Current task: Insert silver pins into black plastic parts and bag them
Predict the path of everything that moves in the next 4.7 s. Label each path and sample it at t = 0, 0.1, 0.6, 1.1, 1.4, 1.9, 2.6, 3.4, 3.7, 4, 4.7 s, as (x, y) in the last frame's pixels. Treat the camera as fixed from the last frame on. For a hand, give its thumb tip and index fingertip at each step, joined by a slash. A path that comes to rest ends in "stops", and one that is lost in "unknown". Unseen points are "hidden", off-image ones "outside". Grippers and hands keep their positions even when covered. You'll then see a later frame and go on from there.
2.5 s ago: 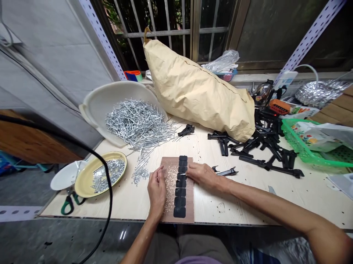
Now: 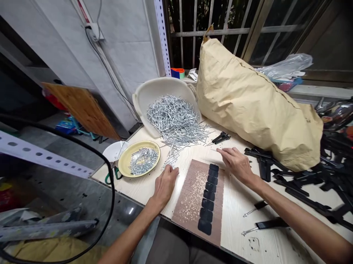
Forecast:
black forked plastic part with silver pin: (236, 159) (237, 168) (222, 185) (228, 189) (230, 189) (233, 190) (238, 190) (235, 196) (249, 190) (243, 191) (241, 195)
left hand: (177, 174)/(179, 173) (178, 174)/(179, 175) (188, 171)/(187, 172) (197, 173)/(195, 174) (200, 174)/(197, 174) (202, 176)/(199, 175) (204, 180)/(203, 178) (210, 186)/(207, 183) (215, 183)/(212, 172) (201, 176)/(198, 168) (197, 174)/(194, 168)
right hand: (224, 156)/(217, 151) (225, 165)/(219, 159) (206, 180)/(198, 173) (210, 182)/(201, 174) (212, 183)/(203, 175) (213, 183)/(205, 175) (217, 185)/(213, 184) (214, 187)/(211, 187) (230, 181)/(227, 181) (226, 190)/(222, 193) (225, 192)/(224, 197)

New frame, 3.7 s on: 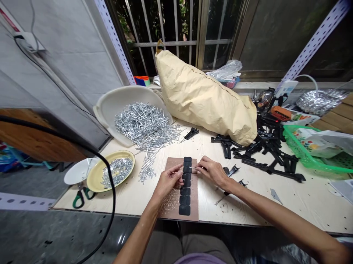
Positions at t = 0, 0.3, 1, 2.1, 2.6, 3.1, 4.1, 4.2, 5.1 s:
black forked plastic part with silver pin: (231, 173) (231, 173) (231, 173) (231, 173) (251, 178) hidden hidden hidden hidden
black forked plastic part with silver pin: (234, 188) (234, 188) (234, 188) (234, 188) (257, 181) hidden hidden hidden hidden
black forked plastic part with silver pin: (213, 170) (210, 172) (209, 176) (230, 168) (250, 178) hidden hidden hidden hidden
black forked plastic part with silver pin: (191, 134) (191, 134) (191, 134) (191, 134) (191, 134) (191, 134) (199, 144) (199, 146) (209, 151)
black forked plastic part with silver pin: (190, 133) (190, 133) (190, 133) (190, 133) (190, 133) (190, 133) (200, 142) (200, 144) (206, 147)
left hand: (184, 172)/(183, 164) (174, 170)/(171, 164) (171, 170)/(169, 166) (172, 171)/(170, 165) (173, 171)/(171, 165) (173, 170)/(172, 166) (172, 173)/(173, 168) (171, 173)/(173, 168) (154, 176)/(156, 177)
right hand: (198, 167)/(197, 168) (196, 176)/(195, 179) (196, 177)/(197, 182) (216, 169)/(214, 167) (243, 176)/(240, 175) outside (186, 145)/(187, 145) (188, 146)/(190, 147) (193, 151)/(191, 149)

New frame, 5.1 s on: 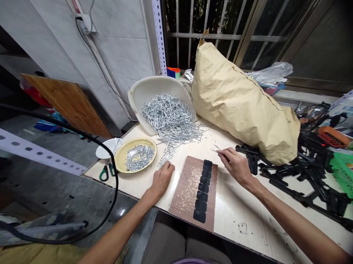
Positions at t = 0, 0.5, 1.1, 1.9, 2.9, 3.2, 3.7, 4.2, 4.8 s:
black forked plastic part with silver pin: (236, 160) (232, 184) (223, 189) (235, 189) (234, 187) (232, 190) (233, 190) (250, 197) (239, 171)
left hand: (172, 170)/(173, 171) (180, 174)/(181, 175) (194, 172)/(191, 172) (202, 174)/(199, 173) (203, 175)/(203, 174) (202, 176)/(200, 174) (202, 177)/(199, 176) (213, 179)/(209, 180) (197, 167)/(195, 162)
right hand: (220, 156)/(217, 153) (219, 178)/(213, 174) (205, 181)/(195, 173) (212, 180)/(203, 173) (211, 180)/(206, 179) (208, 180)/(206, 181) (208, 180)/(205, 181) (218, 184)/(215, 184) (217, 173)/(216, 176)

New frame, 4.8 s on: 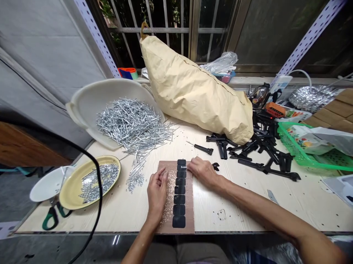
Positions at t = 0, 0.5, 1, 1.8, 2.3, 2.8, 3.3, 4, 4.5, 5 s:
black forked plastic part with silver pin: (206, 167) (203, 184) (205, 168) (226, 174) (230, 179) stops
black forked plastic part with silver pin: (204, 149) (204, 149) (204, 149) (204, 149) (206, 148) (202, 155) (189, 179) (197, 181) (198, 184) (197, 185)
left hand: (167, 174)/(166, 169) (165, 174)/(161, 169) (163, 174)/(161, 168) (165, 183)/(167, 178) (138, 191)/(142, 186) (144, 182)/(147, 183) (155, 181)/(156, 181) (165, 177)/(167, 177) (167, 178)/(169, 180) (169, 179)/(171, 182)
right hand: (190, 173)/(191, 176) (191, 187)/(191, 191) (189, 168)/(190, 170) (209, 175)/(210, 175) (195, 147)/(194, 146) (190, 154)/(186, 153) (170, 181)/(167, 180) (178, 181)/(173, 179) (177, 181)/(176, 182) (178, 182)/(178, 184)

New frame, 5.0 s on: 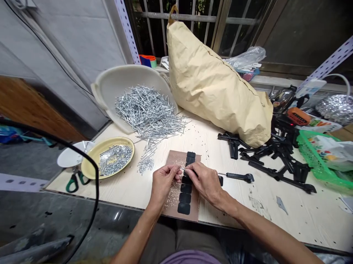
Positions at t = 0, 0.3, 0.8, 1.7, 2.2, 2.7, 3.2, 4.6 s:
black forked plastic part with silver pin: (207, 176) (206, 175) (200, 173) (209, 172) (210, 173) (204, 175) (213, 171) (213, 172)

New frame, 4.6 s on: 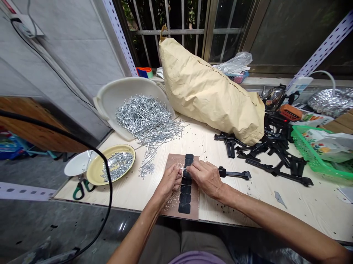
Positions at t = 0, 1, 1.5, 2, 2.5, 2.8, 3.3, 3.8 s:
left hand: (181, 163)/(180, 173) (185, 167)/(181, 177) (185, 168)/(184, 176) (181, 168)/(183, 166) (184, 171)/(183, 167) stops

